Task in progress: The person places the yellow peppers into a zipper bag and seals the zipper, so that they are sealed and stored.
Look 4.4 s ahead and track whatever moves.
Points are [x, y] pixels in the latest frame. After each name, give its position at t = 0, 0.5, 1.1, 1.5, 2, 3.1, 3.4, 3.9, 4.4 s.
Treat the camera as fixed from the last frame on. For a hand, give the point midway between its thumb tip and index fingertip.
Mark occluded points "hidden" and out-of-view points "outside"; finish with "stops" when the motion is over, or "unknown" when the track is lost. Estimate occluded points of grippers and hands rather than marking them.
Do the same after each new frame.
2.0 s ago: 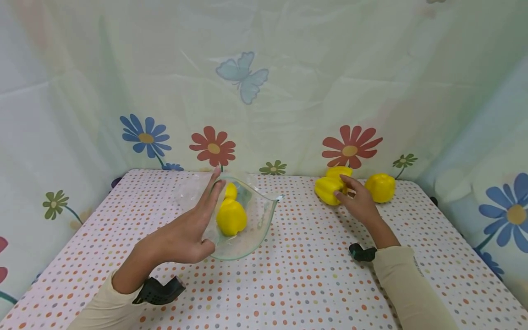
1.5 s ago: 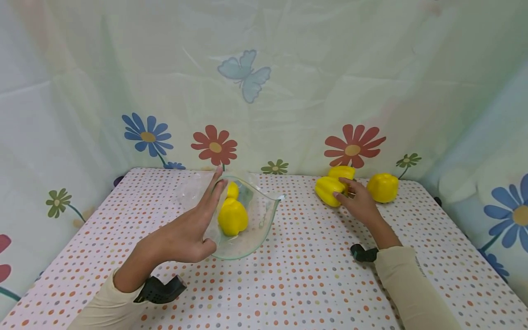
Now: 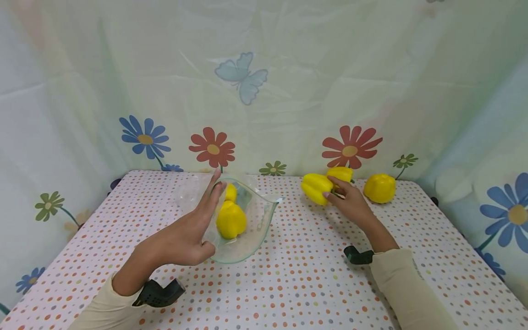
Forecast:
clear zipper bag: [233, 217] [233, 217] [232, 216] [233, 217] [233, 217] [230, 216] [228, 215] [223, 211] [223, 207]
yellow bell pepper: [317, 189] [303, 182] [291, 183] [292, 184] [294, 182] [273, 204] [265, 213] [252, 223] [246, 221]
right hand: [337, 184] [326, 178] [315, 178] [316, 179] [318, 178] [301, 196] [292, 205] [278, 214] [272, 214]

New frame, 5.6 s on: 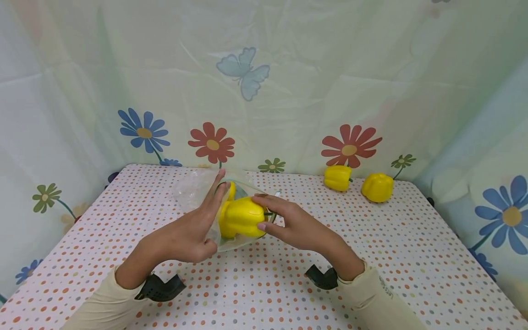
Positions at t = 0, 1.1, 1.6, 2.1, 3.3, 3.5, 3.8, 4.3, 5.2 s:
clear zipper bag: [228, 206] [230, 209] [232, 211] [232, 214] stops
right hand: [267, 213] [271, 207] [274, 206] [289, 197] [331, 175] [337, 175] [342, 176] [359, 166] [355, 171]

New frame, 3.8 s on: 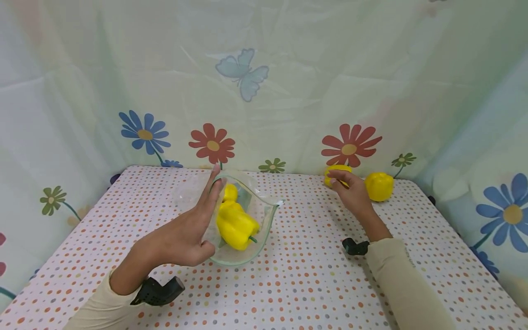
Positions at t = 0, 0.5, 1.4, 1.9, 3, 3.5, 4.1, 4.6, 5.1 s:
yellow bell pepper: [337, 173] [336, 178] [335, 177] [334, 177] [321, 179] [309, 175] [296, 171] [291, 174] [285, 182]
right hand: [341, 176] [359, 166] [355, 171] [355, 172] [340, 174] [330, 170] [317, 167] [314, 171] [309, 177]

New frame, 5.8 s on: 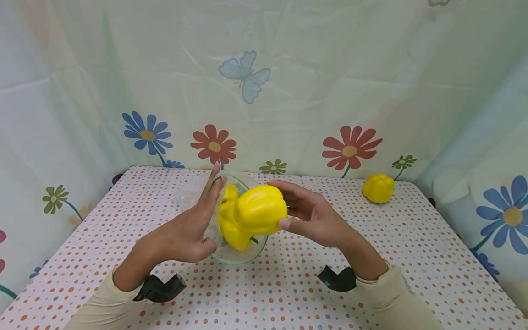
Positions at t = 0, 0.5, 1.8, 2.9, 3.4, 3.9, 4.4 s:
yellow bell pepper: [234, 234] [234, 234] [234, 234] [234, 234] [234, 234] [222, 208] [230, 211]
yellow bell pepper: [261, 210] [248, 229] [242, 216] [236, 226] [232, 234] [231, 228] [229, 235]
right hand: [285, 202] [272, 219] [264, 210] [259, 222] [260, 225] [264, 219] [267, 223]

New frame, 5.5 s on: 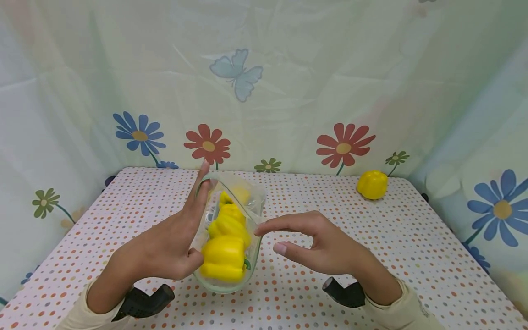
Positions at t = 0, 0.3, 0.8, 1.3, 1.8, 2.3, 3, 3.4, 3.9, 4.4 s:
clear zipper bag: [231, 231] [230, 234] [231, 236] [234, 235] [238, 228] [235, 227] [235, 227] [234, 227] [234, 227] [235, 216]
yellow bell pepper: [223, 258] [221, 266] [222, 267] [232, 267] [236, 261] [234, 258] [233, 259] [232, 258] [231, 258] [217, 262]
yellow bell pepper: [372, 185] [372, 185] [372, 185] [372, 185] [372, 185] [366, 185] [337, 180] [302, 181] [278, 210] [250, 244]
left hand: [215, 215] [214, 214] [217, 216] [233, 213] [238, 204] [234, 200] stops
right hand: [279, 239] [278, 241] [297, 208] [337, 177] [388, 163] [388, 176] [361, 172] [334, 173] [307, 198] [278, 227]

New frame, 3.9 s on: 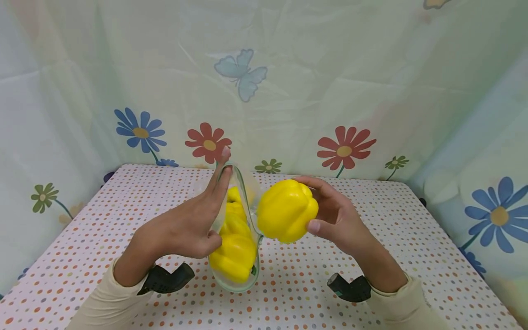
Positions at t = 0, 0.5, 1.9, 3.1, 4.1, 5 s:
clear zipper bag: [236, 226] [237, 215] [242, 219] [244, 211] [244, 212] [240, 222]
yellow bell pepper: [235, 226] hidden hidden hidden [234, 210] [235, 220]
yellow bell pepper: [233, 258] [218, 261] [241, 247] [242, 234] [242, 235] [237, 247]
yellow bell pepper: [287, 211] [255, 244] [249, 203] [242, 193] [244, 196] [250, 204]
right hand: [310, 200] [281, 228] [269, 201] [271, 194] [281, 219] [281, 225]

